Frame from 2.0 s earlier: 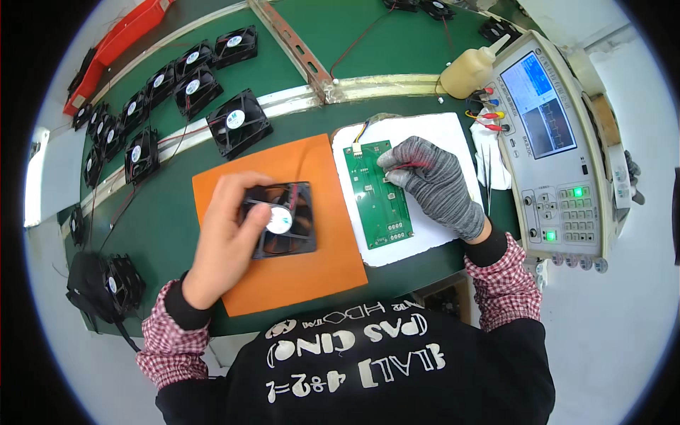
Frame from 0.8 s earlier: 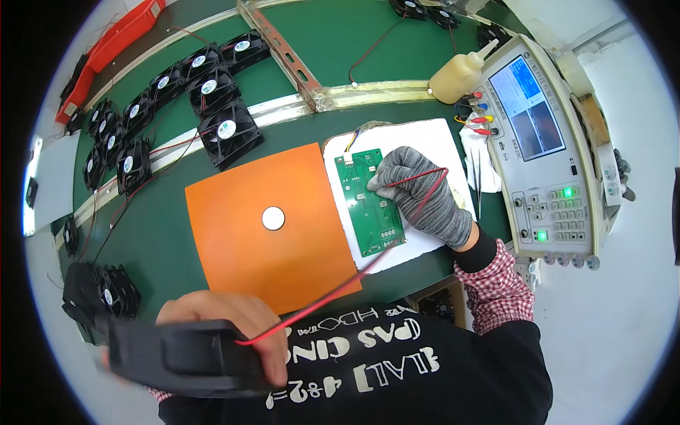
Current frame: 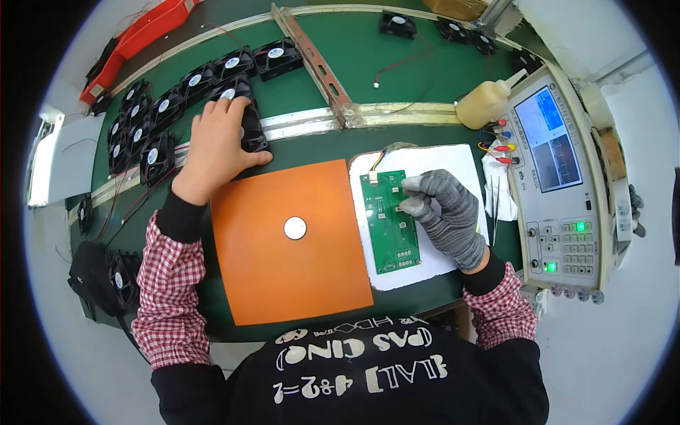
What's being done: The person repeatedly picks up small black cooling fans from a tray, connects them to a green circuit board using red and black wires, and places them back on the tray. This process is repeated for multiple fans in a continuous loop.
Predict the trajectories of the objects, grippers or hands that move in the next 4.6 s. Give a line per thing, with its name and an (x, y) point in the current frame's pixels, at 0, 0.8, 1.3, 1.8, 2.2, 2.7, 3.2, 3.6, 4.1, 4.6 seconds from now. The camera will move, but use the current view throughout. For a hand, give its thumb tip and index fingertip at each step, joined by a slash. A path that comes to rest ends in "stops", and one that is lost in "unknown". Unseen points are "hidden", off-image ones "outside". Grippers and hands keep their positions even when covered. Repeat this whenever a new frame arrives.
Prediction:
black cooling fan: (244, 127) (301, 221) (311, 227) (230, 374) (255, 352) (444, 33) stops
black cooling fan: (231, 92) (231, 92) (231, 92) (231, 92) (231, 92) (289, 114) (187, 150) (297, 215) (289, 286) (245, 346)
left hand: (259, 156)/(253, 99) (278, 239)/(312, 231) (313, 268)/(316, 191) (240, 383)/(285, 362) (285, 320)/(239, 270) (291, 137)/(287, 81) (209, 192)/(233, 161) (274, 222)/(283, 178) (301, 293)/(286, 245) (242, 318)/(229, 279)
right hand: (404, 207)/(410, 181) (408, 203)/(407, 192) (414, 211)/(398, 207) (398, 213)/(395, 206) (399, 211)/(398, 206) (411, 202)/(416, 178) (424, 214)/(417, 204) (400, 213)/(402, 203) stops

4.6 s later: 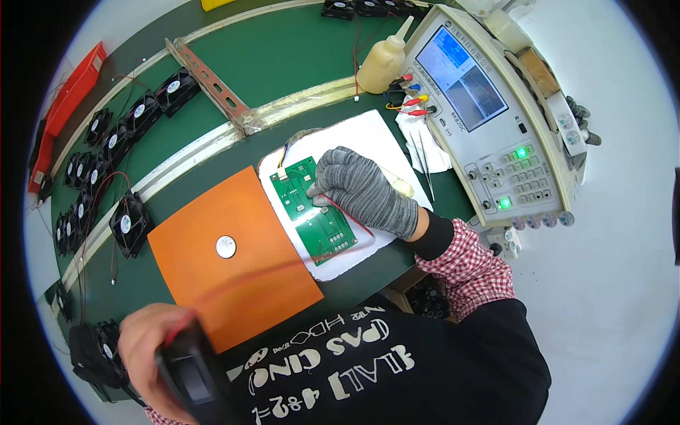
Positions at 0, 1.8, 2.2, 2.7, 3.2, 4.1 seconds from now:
black cooling fan: (197, 377) (326, 15) stops
black cooling fan: (130, 223) (240, 232) (205, 344) (115, 316) (266, 52) (308, 8)
black cooling fan: (176, 91) (176, 91) (176, 91) (176, 91) (170, 119) (165, 207)
left hand: (184, 352)/(163, 320) (265, 283)/(225, 196) (228, 305)/(176, 265) (145, 360)/(189, 377) (229, 94)/(199, 36) (161, 224)/(172, 195)
right hand: (316, 202)/(316, 195) (323, 192)/(312, 184) (324, 199)/(302, 193) (318, 196)/(306, 194) (321, 195)/(315, 181) (325, 186)/(320, 178)

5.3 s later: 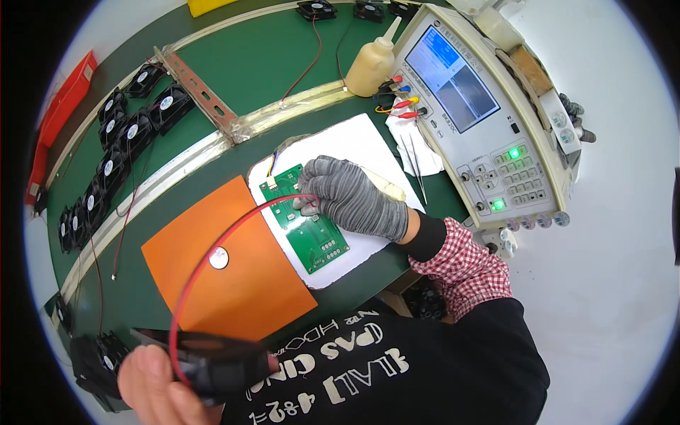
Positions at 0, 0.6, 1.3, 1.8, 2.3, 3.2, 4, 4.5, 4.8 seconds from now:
black cooling fan: (212, 363) (347, 2) stops
black cooling fan: (170, 106) (184, 117) (196, 256) (226, 265) (217, 404) (274, 0) stops
black cooling fan: (136, 133) (136, 133) (136, 133) (136, 133) (136, 133) (136, 133) (99, 221) (224, 261) outside
left hand: (245, 353)/(155, 336) (196, 132)/(188, 90) (183, 265)/(196, 235) (254, 292)/(222, 218) (237, 403)/(195, 361) (211, 104)/(173, 59) (76, 216)/(81, 207) (251, 278)/(219, 213) (282, 398)/(224, 368)
right hand: (305, 214)/(300, 204) (317, 195)/(317, 152) (316, 199)/(307, 190) (315, 208)/(313, 197) (312, 215)/(309, 202) (313, 199)/(311, 183) (333, 252)/(329, 239) (313, 203)/(298, 198) (315, 205)/(304, 197)

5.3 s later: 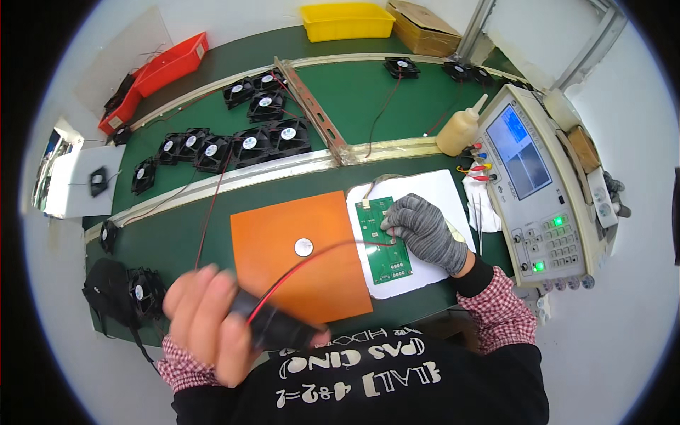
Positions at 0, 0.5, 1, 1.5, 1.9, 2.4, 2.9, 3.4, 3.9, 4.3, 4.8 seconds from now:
black cooling fan: (271, 322) (411, 88) stops
black cooling fan: (289, 136) (290, 137) (244, 223) (304, 253) (310, 262) (239, 341) (422, 74) stops
black cooling fan: (252, 146) (252, 146) (252, 146) (252, 146) (252, 146) (252, 146) (296, 143) (238, 185) (310, 249) (311, 248) (311, 254)
left hand: (322, 335)/(243, 294) (303, 161)/(302, 113) (232, 238)/(262, 219) (287, 248)/(291, 211) (318, 290)/(316, 236) (258, 365)/(245, 295) (312, 162)/(304, 144) (232, 235)/(235, 231) (308, 282)/(304, 241) (320, 277)/(310, 215) (315, 284)/(303, 231)
right hand: (390, 232)/(389, 227) (394, 221)/(399, 202) (391, 227)/(382, 219) (387, 230)/(390, 223) (387, 234)/(391, 227) (386, 234)/(389, 228) (398, 211)/(402, 200) (393, 227)/(386, 217) (388, 227)/(388, 221) (386, 232)/(391, 224) (383, 236)/(387, 226)

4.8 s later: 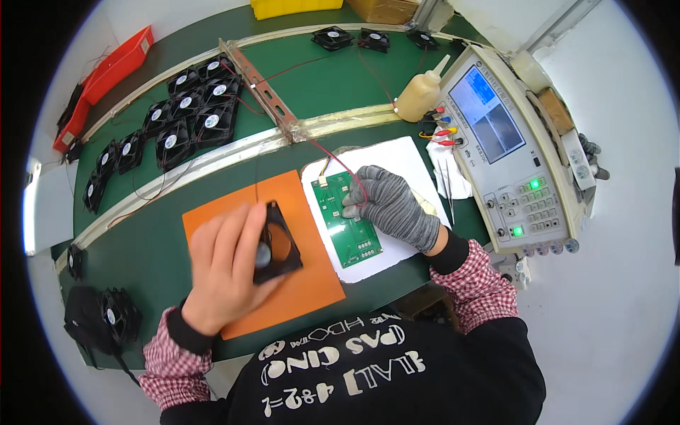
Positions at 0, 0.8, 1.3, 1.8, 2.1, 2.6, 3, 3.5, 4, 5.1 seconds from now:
black cooling fan: (268, 244) (307, 88) (355, 44) (355, 44) (355, 44) (355, 44) (355, 44) (355, 44) (355, 44) hidden
black cooling fan: (215, 124) (260, 154) (329, 199) (256, 231) (271, 245) (274, 248) (199, 358) (372, 39) stops
black cooling fan: (173, 145) (173, 145) (173, 145) (173, 145) (173, 145) (173, 145) (173, 145) (173, 145) (336, 303) (276, 224)
left hand: (280, 276)/(256, 219) (274, 145)/(254, 83) (326, 230)/(331, 225) (238, 231)/(221, 213) (286, 284)/(276, 211) (291, 276)/(269, 211) (227, 331)/(222, 292) (260, 121)/(234, 88) (302, 304)/(300, 304) (285, 256)/(263, 191)
right hand: (349, 214)/(351, 203) (354, 202)/(358, 196) (333, 275)/(318, 232) (359, 206)/(350, 193) (353, 204)/(338, 192) (350, 210)/(347, 202) (351, 210)/(351, 202) (360, 199)/(363, 188) (342, 233)/(321, 209) (351, 210)/(350, 201)

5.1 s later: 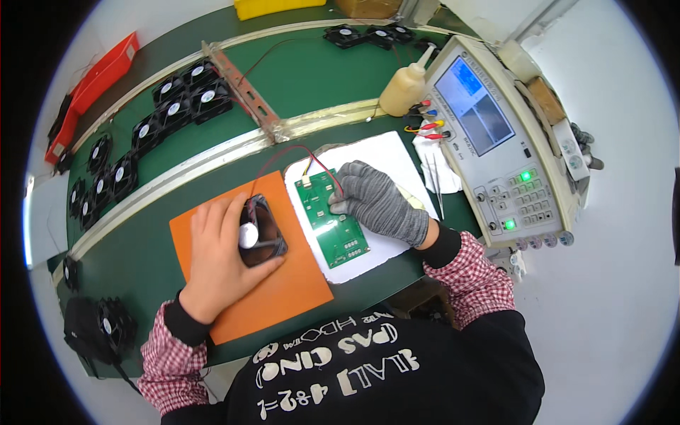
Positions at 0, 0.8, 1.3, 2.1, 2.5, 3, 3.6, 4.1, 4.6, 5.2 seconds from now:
black cooling fan: (258, 229) (287, 232) (342, 35) stops
black cooling fan: (211, 100) (211, 100) (235, 120) (243, 228) (260, 247) (185, 359) (306, 49) stops
black cooling fan: (175, 112) (175, 112) (175, 112) (175, 112) (175, 112) (175, 112) (210, 104) (292, 289) (82, 324) (115, 311)
left hand: (273, 259)/(246, 196) (297, 252)/(252, 169) (249, 164)/(244, 160) (249, 249)/(243, 239) (273, 280)/(257, 208) (204, 371)/(249, 322) (236, 114)/(216, 79) (280, 308)/(309, 295) (92, 326)/(61, 326) (129, 328)/(91, 298)
right hand: (338, 209)/(337, 200) (339, 207)/(343, 200) (340, 216)/(347, 161) (344, 191)/(340, 192) (342, 205)/(338, 200) (338, 209)/(335, 203) (347, 186)/(349, 170) (345, 225)/(322, 215) (366, 184)/(355, 165) (359, 187)/(351, 175)

